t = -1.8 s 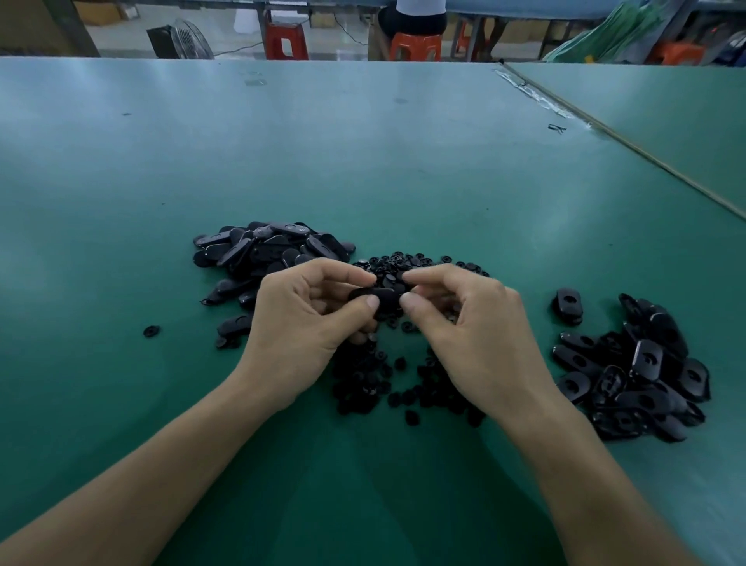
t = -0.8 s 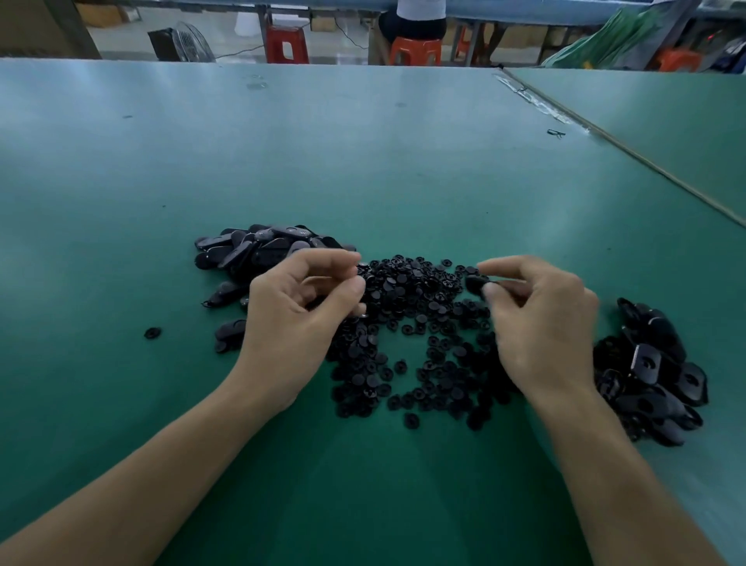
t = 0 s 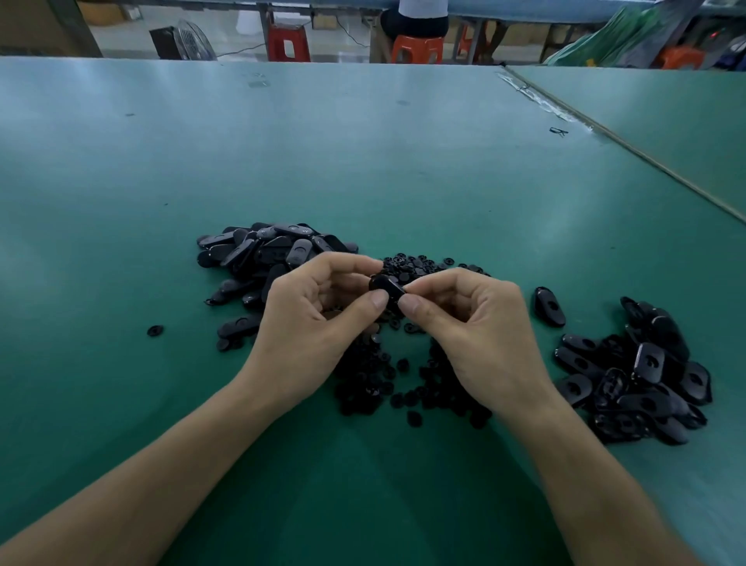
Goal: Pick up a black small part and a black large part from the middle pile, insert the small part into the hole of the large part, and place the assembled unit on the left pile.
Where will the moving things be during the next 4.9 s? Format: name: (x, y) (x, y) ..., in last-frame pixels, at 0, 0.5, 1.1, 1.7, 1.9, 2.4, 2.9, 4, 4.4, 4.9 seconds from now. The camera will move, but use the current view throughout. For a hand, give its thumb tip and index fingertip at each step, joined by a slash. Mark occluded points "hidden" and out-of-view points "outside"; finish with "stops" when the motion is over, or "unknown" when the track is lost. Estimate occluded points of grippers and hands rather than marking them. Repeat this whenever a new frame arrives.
black oval plastic part: (388, 288) (370, 266) (390, 282) (388, 295) (388, 293) (383, 298) (386, 304) (383, 296) (389, 298) (385, 302)
left hand: (384, 296)/(383, 269) (360, 276)/(377, 250) (373, 293)/(385, 272) (376, 295)/(381, 274) (382, 300)/(386, 278) (385, 308)/(391, 286) (386, 312)/(390, 291) (383, 304)/(385, 283) (391, 308)/(386, 284) (393, 315)/(389, 292)
right hand: (397, 298)/(402, 293) (408, 320)/(408, 309) (416, 295)/(406, 279) (414, 287)/(402, 278) (397, 296)/(392, 281) (399, 302)/(386, 287) (396, 307)/(394, 305) (399, 303)/(390, 278) (392, 310)/(395, 297) (395, 309)/(397, 306)

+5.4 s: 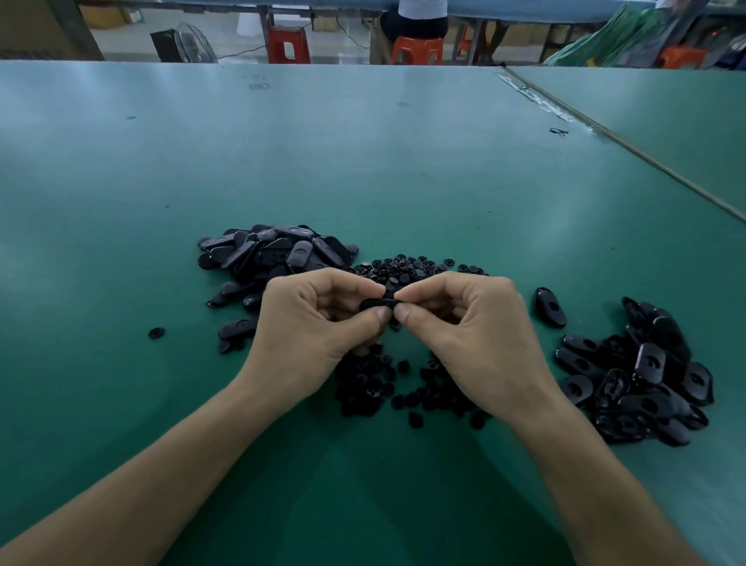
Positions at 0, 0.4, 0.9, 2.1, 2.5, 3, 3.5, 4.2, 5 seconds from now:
black oval plastic part: (381, 305) (307, 252) hidden (271, 249) stops
black oval plastic part: (550, 307) (543, 300) (535, 293) (529, 298) stops
left hand: (386, 315)/(385, 297) (311, 257)/(302, 240) (334, 272)/(287, 203) (383, 299)/(389, 282) (366, 288)/(378, 271) (367, 291)/(377, 276) (375, 301)/(380, 282) (387, 313)/(395, 291) (389, 313)/(390, 283)
right hand: (396, 303)/(393, 300) (533, 315)/(531, 287) (547, 304)/(533, 263) (403, 302)/(403, 295) (417, 319)/(420, 309) (432, 291)/(427, 308) (409, 298)/(403, 291) (393, 308)/(389, 306) (395, 311)/(393, 295)

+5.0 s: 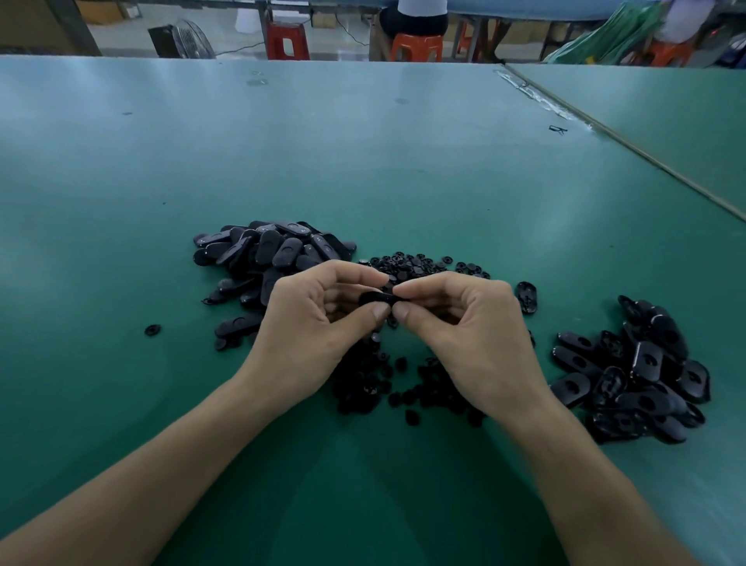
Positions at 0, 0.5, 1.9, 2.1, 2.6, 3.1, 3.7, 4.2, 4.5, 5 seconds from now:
black oval plastic part: (380, 299) (378, 299) (290, 241) stops
black oval plastic part: (526, 298) (526, 298) (425, 284) (395, 300) (386, 293) (368, 278) (371, 282) (377, 289) (381, 295) (381, 297)
left hand: (386, 311)/(387, 281) (387, 312)/(385, 277) (382, 286)/(385, 275) (383, 282)/(381, 283) (373, 291)/(371, 276) (352, 275)/(363, 262) (362, 289)/(364, 270) (368, 297)/(368, 279) (378, 305)/(380, 285) (381, 306)/(387, 288)
right hand: (391, 309)/(390, 292) (390, 303)/(389, 298) (418, 294)/(414, 246) (385, 307)/(381, 277) (395, 299)/(394, 284) (387, 319)/(387, 303) (414, 288)/(406, 296) (404, 289)/(397, 283) (395, 296)/(390, 294) (389, 303)/(388, 300)

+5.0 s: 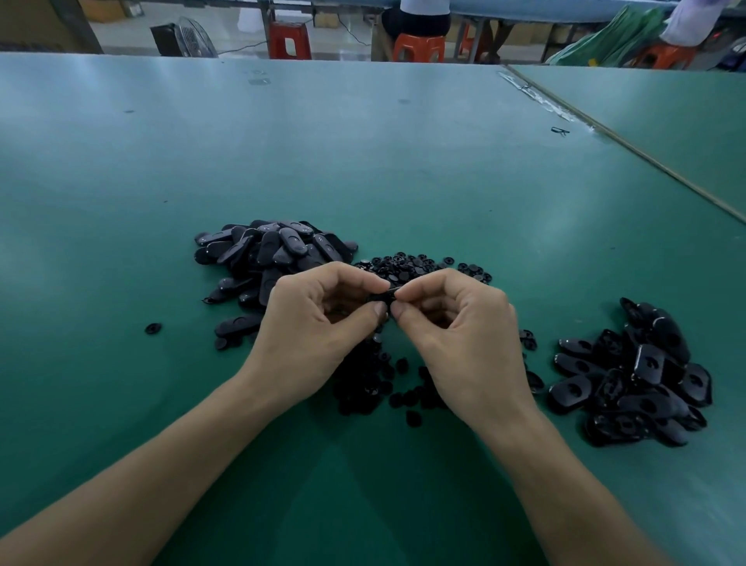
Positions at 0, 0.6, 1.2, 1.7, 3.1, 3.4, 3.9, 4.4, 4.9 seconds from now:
heap of black oval parts with holes: (633, 379) (633, 379) (633, 379) (633, 379) (633, 379) (633, 379) (633, 379) (649, 345) (574, 303)
left hand: (383, 307)/(389, 289) (384, 312)/(387, 284) (391, 318)/(385, 290) (386, 322)/(388, 303) (355, 278)/(356, 261) (355, 282)/(361, 274) (355, 283)/(362, 275) (362, 286)/(373, 275) (364, 285)/(373, 277)
right hand: (391, 304)/(390, 301) (395, 302)/(387, 279) (393, 309)/(393, 306) (394, 315)/(391, 309) (508, 319)/(503, 314) (505, 315)/(505, 305) (520, 302)/(558, 271) (521, 291)/(550, 291) (533, 279)/(557, 270)

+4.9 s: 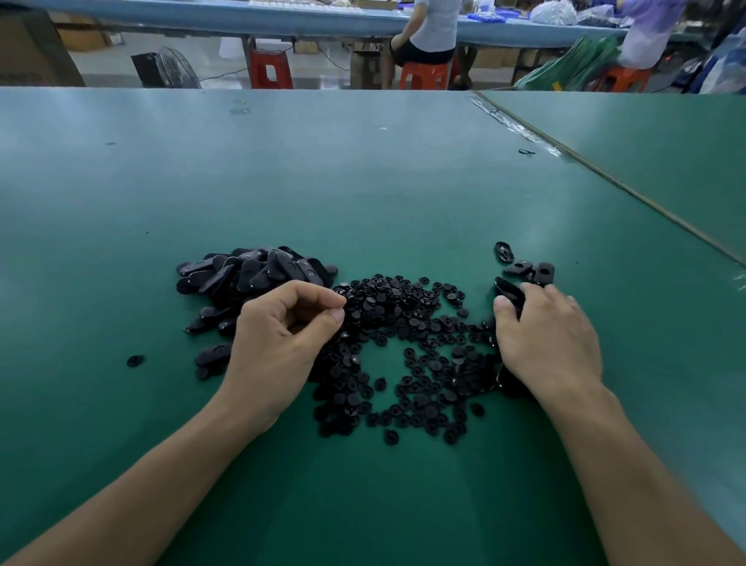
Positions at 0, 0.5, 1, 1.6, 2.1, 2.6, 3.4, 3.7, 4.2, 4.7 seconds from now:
black oval plastic part: hidden (492, 291) (365, 309) (352, 309) (336, 297) (356, 259) (394, 275) stops
black oval plastic part: hidden hidden hidden hidden (461, 306) (465, 303) (402, 299) (392, 296) (360, 305) (359, 302)
heap of black oval parts with holes: (530, 321) (541, 353) stops
left hand: (341, 309)/(348, 303) (338, 310)/(344, 305) (358, 314)/(354, 286) (347, 313)/(347, 297) (323, 299)/(328, 284) (346, 259)/(351, 252) (390, 258)/(395, 271) (374, 295)/(380, 292) (350, 303)/(350, 289) (346, 298)/(346, 288)
right hand: (502, 296)/(525, 286) (493, 291)/(501, 291) (379, 309)/(377, 298) (402, 298)/(395, 288) (476, 304)/(455, 292) (472, 306)/(456, 286) (414, 307)/(404, 291) (406, 306)/(399, 287) (410, 323)/(406, 312) (411, 304)/(406, 305)

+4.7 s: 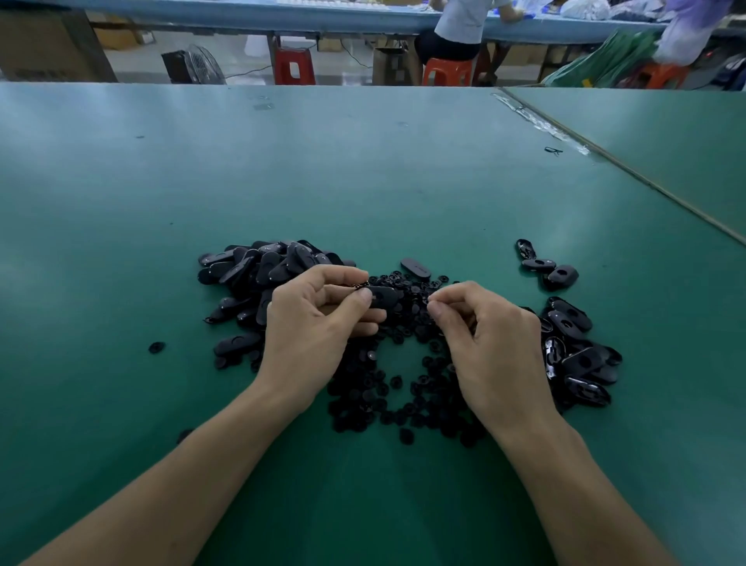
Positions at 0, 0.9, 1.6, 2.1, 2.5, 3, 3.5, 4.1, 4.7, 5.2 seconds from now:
black oval plastic part: (379, 296) (394, 298) (390, 296) (398, 304) (397, 309) (389, 302) (395, 304) (398, 306) (362, 279) hidden
left hand: (366, 292)/(366, 282) (384, 304)/(383, 293) (385, 292)/(391, 281) (392, 305)/(396, 291) (397, 315)/(405, 297) (393, 306)/(396, 292) (403, 309)/(400, 286) (402, 312)/(404, 287) (351, 279)/(355, 265) (347, 279)/(305, 229)
right hand: (432, 301)/(427, 301) (413, 306)/(412, 297) (404, 305)/(402, 300) (402, 310)/(400, 306) (407, 312)/(402, 308) (401, 312)/(396, 306) (403, 313)/(406, 298) (406, 310)/(409, 310) (503, 305)/(504, 282) (514, 309)/(504, 296)

